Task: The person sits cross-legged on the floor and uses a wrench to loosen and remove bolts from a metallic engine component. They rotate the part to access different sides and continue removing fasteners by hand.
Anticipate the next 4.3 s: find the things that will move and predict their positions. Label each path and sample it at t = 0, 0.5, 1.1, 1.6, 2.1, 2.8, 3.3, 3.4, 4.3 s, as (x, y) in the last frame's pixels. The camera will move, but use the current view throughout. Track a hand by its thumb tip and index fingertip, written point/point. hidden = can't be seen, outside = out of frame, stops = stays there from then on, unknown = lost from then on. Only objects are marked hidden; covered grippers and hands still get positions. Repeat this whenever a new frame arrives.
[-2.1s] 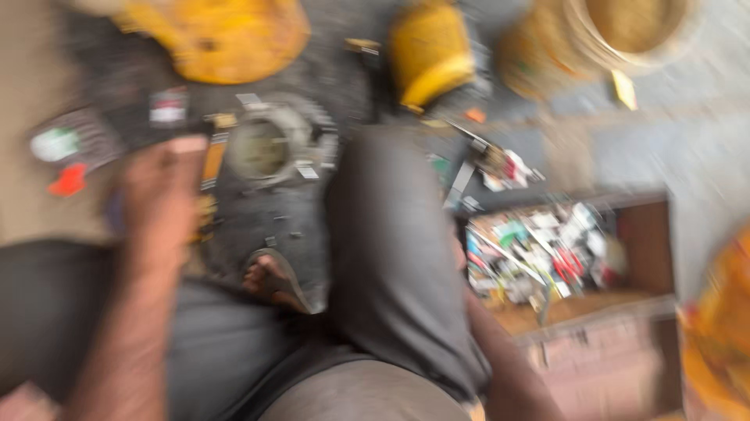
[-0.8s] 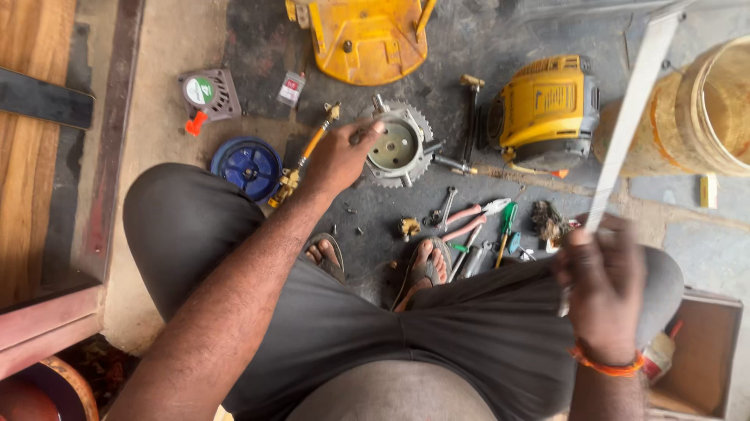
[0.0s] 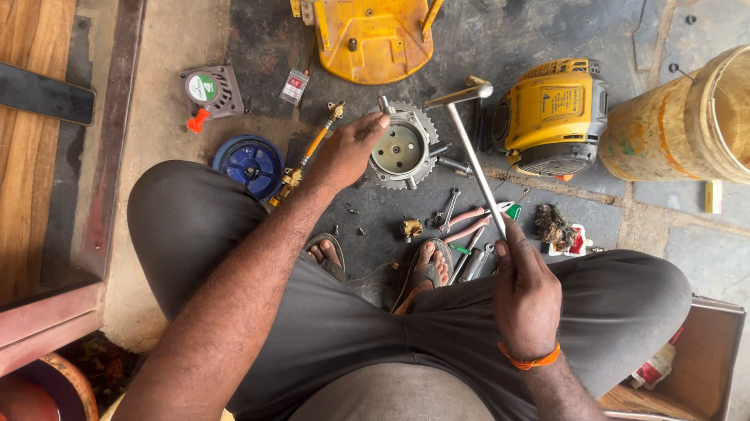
T-handle socket wrench: (471, 158) (484, 180) (490, 177) (448, 189) (474, 171) (489, 215) (500, 249) stops
small steel bolt: hidden hidden hidden hidden hidden hidden hidden (374, 226) (407, 221)
left hand: (386, 122)/(385, 116) (386, 119)/(385, 115) (387, 117)/(384, 116) (395, 115)/(391, 115) (395, 116)/(389, 119) (327, 131)/(331, 135) (365, 204)/(371, 197) (377, 211)/(383, 208) (402, 213)/(408, 216)
right hand: (498, 246)/(504, 216) (501, 272)/(510, 246) (506, 272)/(516, 244) (509, 273)/(510, 242) (520, 267)/(528, 239) (550, 275)/(539, 269) (502, 276)/(491, 280) (529, 270)/(516, 276) (407, 226)/(409, 210)

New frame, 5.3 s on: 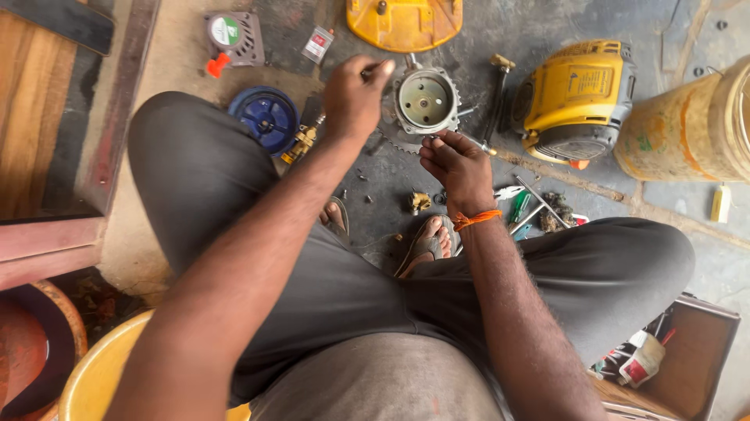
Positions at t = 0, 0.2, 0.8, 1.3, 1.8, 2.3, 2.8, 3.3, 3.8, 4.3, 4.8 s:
small steel bolt: hidden hidden hidden hidden hidden (377, 125) hidden hidden hidden hidden (394, 148)
left hand: (391, 69)/(387, 75) (408, 66)/(401, 70) (395, 88)/(389, 94) (393, 96)/(390, 107) (391, 88)/(386, 96) (370, 120)/(380, 127) (415, 153)/(410, 149) (410, 151)/(405, 144) (409, 147)/(406, 139) (413, 147)/(406, 140) (402, 153)/(395, 146)
right hand: (438, 144)/(436, 134) (441, 141)/(439, 133) (444, 138)/(448, 130) (446, 127)/(448, 118) (436, 132)/(447, 116) (437, 133)/(442, 122) (434, 138)/(443, 116) (433, 134)/(444, 118) (431, 137)/(441, 110) (433, 136)/(437, 121) (434, 134)/(443, 124)

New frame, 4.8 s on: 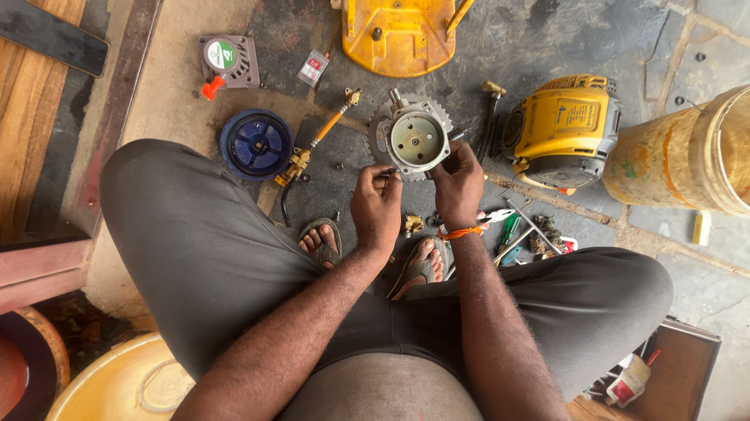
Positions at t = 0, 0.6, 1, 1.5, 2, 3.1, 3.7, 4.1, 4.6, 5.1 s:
small steel bolt: (388, 173) (406, 204) (423, 181) (446, 151) hidden hidden hidden hidden hidden hidden
left hand: (395, 178)/(389, 171) (403, 183)/(403, 188) (411, 196)/(416, 200) (386, 178)/(392, 181) (382, 174)/(394, 165) (401, 170)/(395, 163) (405, 171)/(397, 162) (409, 174)/(400, 163) stops
right hand: (428, 160)/(437, 150) (414, 205)/(416, 193) (420, 200)/(417, 188) (446, 155)/(446, 145) (437, 156)/(440, 145) (427, 158)/(439, 152) (429, 158)/(442, 152) (429, 159)/(439, 149) (430, 160)/(438, 151) (429, 162)/(432, 148)

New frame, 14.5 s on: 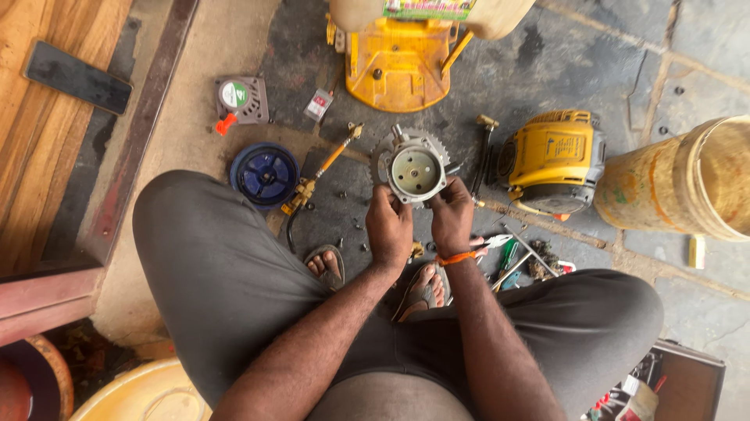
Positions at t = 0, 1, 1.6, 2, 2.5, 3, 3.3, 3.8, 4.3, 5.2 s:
metal gearbox housing with clutch drum: (412, 168) (421, 167) (425, 167) (425, 165) (429, 158) (425, 156) (425, 156) (424, 154) (433, 152) (435, 156)
left hand: (408, 200)/(397, 192) (413, 154)/(405, 135) (416, 164)/(407, 142) (417, 161)/(407, 139) (431, 167)/(409, 148) (391, 189)/(397, 177) (403, 212)/(411, 191) (393, 165)/(377, 147) (415, 173)/(404, 186) (412, 175)/(387, 172)
right hand: (427, 188)/(429, 185) (449, 184)/(440, 177) (448, 177)/(455, 162) (452, 169)/(460, 154) (461, 151)/(462, 134) (477, 171)/(472, 170) (403, 227)/(407, 206) (429, 189)/(432, 181) (444, 174)/(448, 171) (454, 174)/(459, 173)

